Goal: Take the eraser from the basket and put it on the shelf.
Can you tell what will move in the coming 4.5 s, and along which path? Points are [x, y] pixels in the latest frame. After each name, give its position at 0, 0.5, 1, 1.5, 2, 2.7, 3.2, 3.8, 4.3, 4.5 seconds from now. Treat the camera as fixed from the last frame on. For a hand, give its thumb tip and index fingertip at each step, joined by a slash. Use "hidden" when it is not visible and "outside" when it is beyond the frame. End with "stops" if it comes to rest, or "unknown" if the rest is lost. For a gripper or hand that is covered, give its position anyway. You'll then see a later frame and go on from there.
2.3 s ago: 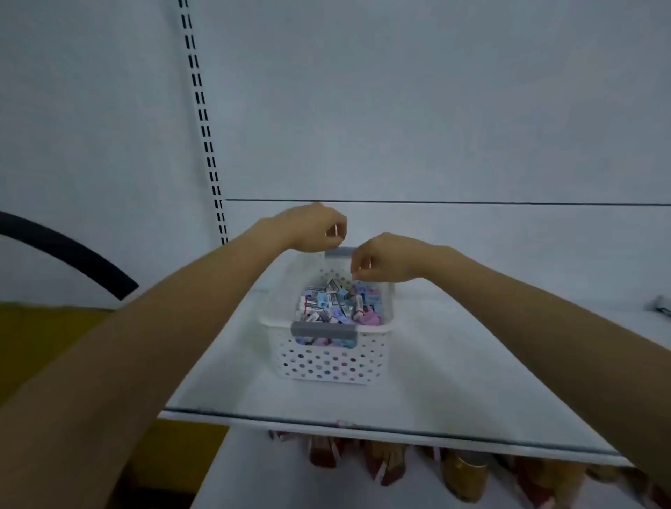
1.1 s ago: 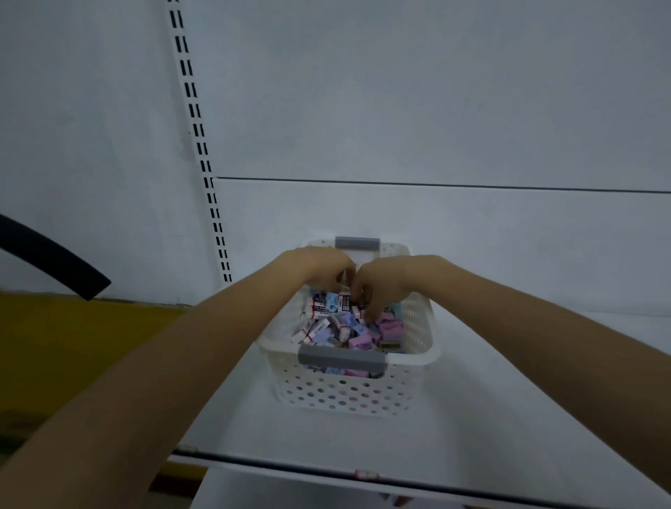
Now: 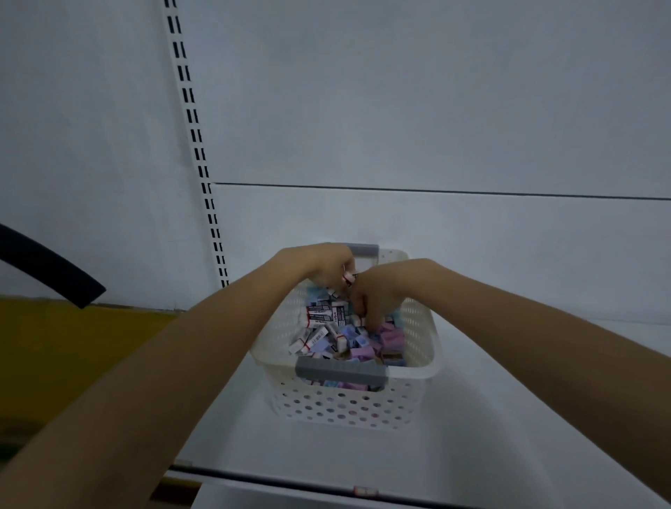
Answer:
first bunch of white sleeved erasers: [348, 279] [337, 228] [496, 208] outside outside outside outside hidden hidden hidden
second bunch of white sleeved erasers: hidden [362, 276] [567, 243] outside outside outside outside hidden hidden hidden
left hand: [350, 291]/[349, 277] [346, 246]/[339, 226] [491, 226]/[493, 202] outside outside/[669, 287] outside/[663, 317] outside [583, 236]/[564, 230] [377, 220]/[375, 215] [342, 238]/[344, 235]
right hand: [366, 325]/[368, 319] [357, 279]/[357, 267] [552, 246]/[549, 241] outside outside outside outside [580, 301]/[552, 293] [399, 268]/[384, 263] [370, 266]/[358, 263]

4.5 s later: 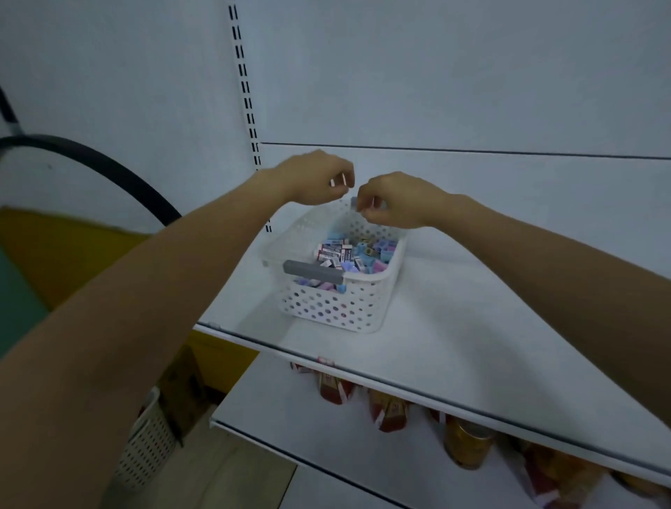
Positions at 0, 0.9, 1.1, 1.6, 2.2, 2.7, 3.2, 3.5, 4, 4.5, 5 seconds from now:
third bunch of white sleeved erasers: hidden hidden hidden hidden [350, 231] [341, 194] [328, 194] [322, 185] [445, 202] outside outside
fourth bunch of white sleeved erasers: hidden hidden hidden hidden hidden hidden [324, 251] [337, 237] [490, 212] outside outside
left hand: [344, 186]/[350, 185] [337, 233]/[355, 232] [341, 232]/[359, 231] [357, 254]/[348, 247] [351, 246]/[356, 239] [346, 203]/[348, 192] [334, 197]/[335, 186] [329, 191]/[330, 179] [455, 205]/[458, 192] outside outside
right hand: [364, 210]/[358, 209] [370, 232]/[363, 226] [370, 231]/[363, 226] [372, 228]/[367, 224] [370, 231]/[366, 229] [322, 254]/[320, 245] [326, 264]/[323, 247] [334, 246]/[335, 236] [488, 225]/[478, 216] outside outside

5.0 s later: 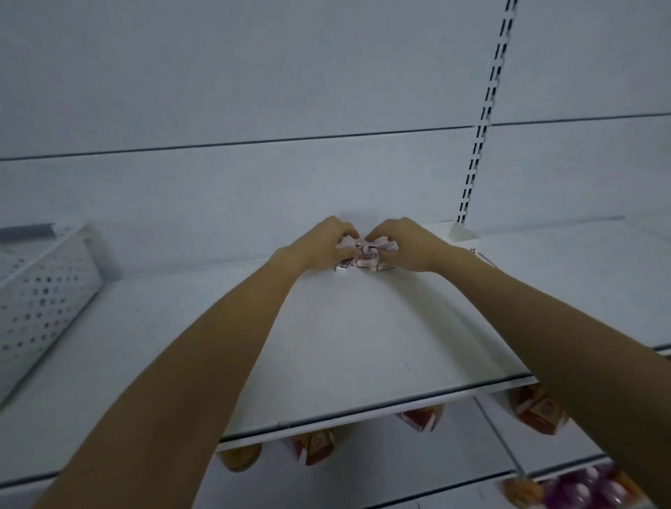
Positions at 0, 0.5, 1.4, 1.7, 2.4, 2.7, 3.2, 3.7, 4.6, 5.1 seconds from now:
third bunch of white sleeved erasers: [347, 256] [343, 269] hidden hidden hidden hidden hidden hidden hidden hidden
fourth bunch of white sleeved erasers: [377, 251] [365, 269] hidden hidden hidden hidden hidden hidden hidden hidden
fifth bunch of white sleeved erasers: hidden hidden hidden hidden hidden hidden hidden hidden [23, 301] outside
left hand: [359, 250]/[356, 238] [356, 255]/[354, 253] [51, 210]/[42, 223] outside outside outside outside/[12, 292] [12, 308]/[20, 304] [6, 317]/[26, 299] outside
right hand: [374, 254]/[366, 240] [369, 257]/[365, 258] [136, 283]/[149, 283] outside outside outside [5, 324]/outside [7, 322]/[10, 319] [20, 313]/[11, 307] outside

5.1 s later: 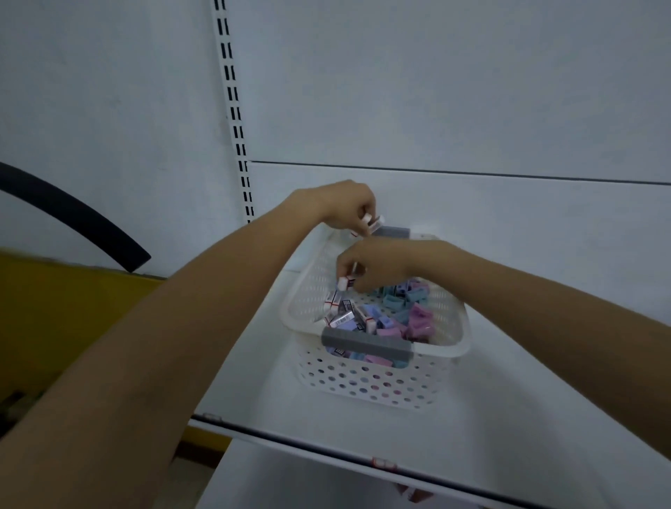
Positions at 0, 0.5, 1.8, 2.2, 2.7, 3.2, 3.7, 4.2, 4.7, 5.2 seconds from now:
fifth bunch of white sleeved erasers: [372, 222] [377, 223] [446, 210] outside outside outside outside outside hidden hidden
sixth bunch of white sleeved erasers: [346, 279] [345, 292] [500, 228] outside outside outside outside outside hidden hidden
left hand: [371, 229]/[368, 219] [372, 222]/[369, 213] [441, 213]/[441, 204] outside/[664, 246] outside outside outside outside outside [451, 235]/[436, 241]
right hand: [350, 285]/[339, 282] [347, 298]/[333, 292] [483, 233]/[472, 221] outside outside outside outside outside outside/[666, 306] [469, 293]/[447, 289]

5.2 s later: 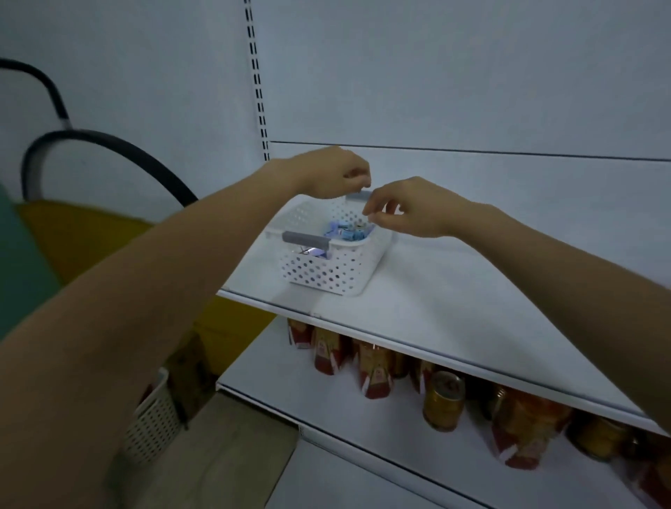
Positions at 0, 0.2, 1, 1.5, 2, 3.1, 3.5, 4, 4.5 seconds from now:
seventh bunch of white sleeved erasers: hidden hidden hidden hidden [353, 229] [342, 221] [339, 211] [344, 202] [340, 201]
left hand: [365, 180]/[364, 187] [348, 190]/[354, 191] [334, 218]/[347, 219] [341, 228]/[349, 235] [351, 233]/[349, 228] [336, 225]/[338, 219] [333, 219]/[338, 215] [340, 211]/[346, 203] [338, 211]/[346, 201]
right hand: [371, 215]/[364, 215] [365, 213]/[360, 214] [362, 219]/[358, 216] [369, 217]/[358, 218] [371, 221]/[360, 223] [351, 228]/[346, 229] [332, 247]/[324, 243] [325, 253]/[313, 238] [319, 253]/[304, 249]

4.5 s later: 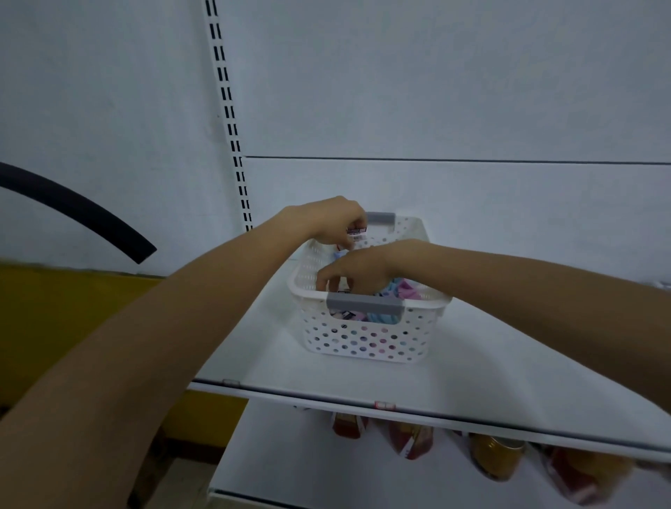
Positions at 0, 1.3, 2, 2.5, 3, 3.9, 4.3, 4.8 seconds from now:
seventh bunch of white sleeved erasers: [356, 230] [498, 210] outside outside hidden hidden hidden hidden
eighth bunch of white sleeved erasers: [344, 285] [555, 220] outside outside hidden hidden hidden hidden
left hand: [356, 242]/[361, 228] [494, 219]/[501, 206] outside outside [626, 264]/[618, 261] [331, 218]/[336, 215] [350, 266]/[363, 258] [347, 292]/[352, 278]
right hand: [343, 300]/[319, 296] [552, 235]/[537, 230] outside outside [612, 274]/[580, 258] [359, 262]/[342, 261] [365, 277]/[348, 275] [368, 305]/[352, 304]

